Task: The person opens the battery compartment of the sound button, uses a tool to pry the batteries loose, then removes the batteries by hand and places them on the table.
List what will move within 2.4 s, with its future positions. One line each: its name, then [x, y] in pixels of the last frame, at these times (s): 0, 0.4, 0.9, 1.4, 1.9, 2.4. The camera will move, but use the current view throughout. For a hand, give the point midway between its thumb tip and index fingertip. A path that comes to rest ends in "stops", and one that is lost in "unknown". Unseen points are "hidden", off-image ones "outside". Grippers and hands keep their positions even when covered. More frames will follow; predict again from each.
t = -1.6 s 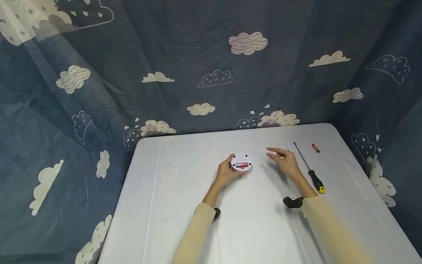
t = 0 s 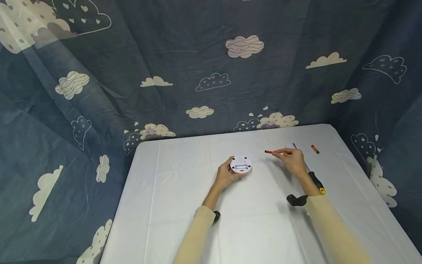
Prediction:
red battery: [270, 152] [302, 145] [322, 149] stops
right hand: [279, 152] [310, 146] [329, 150] stops

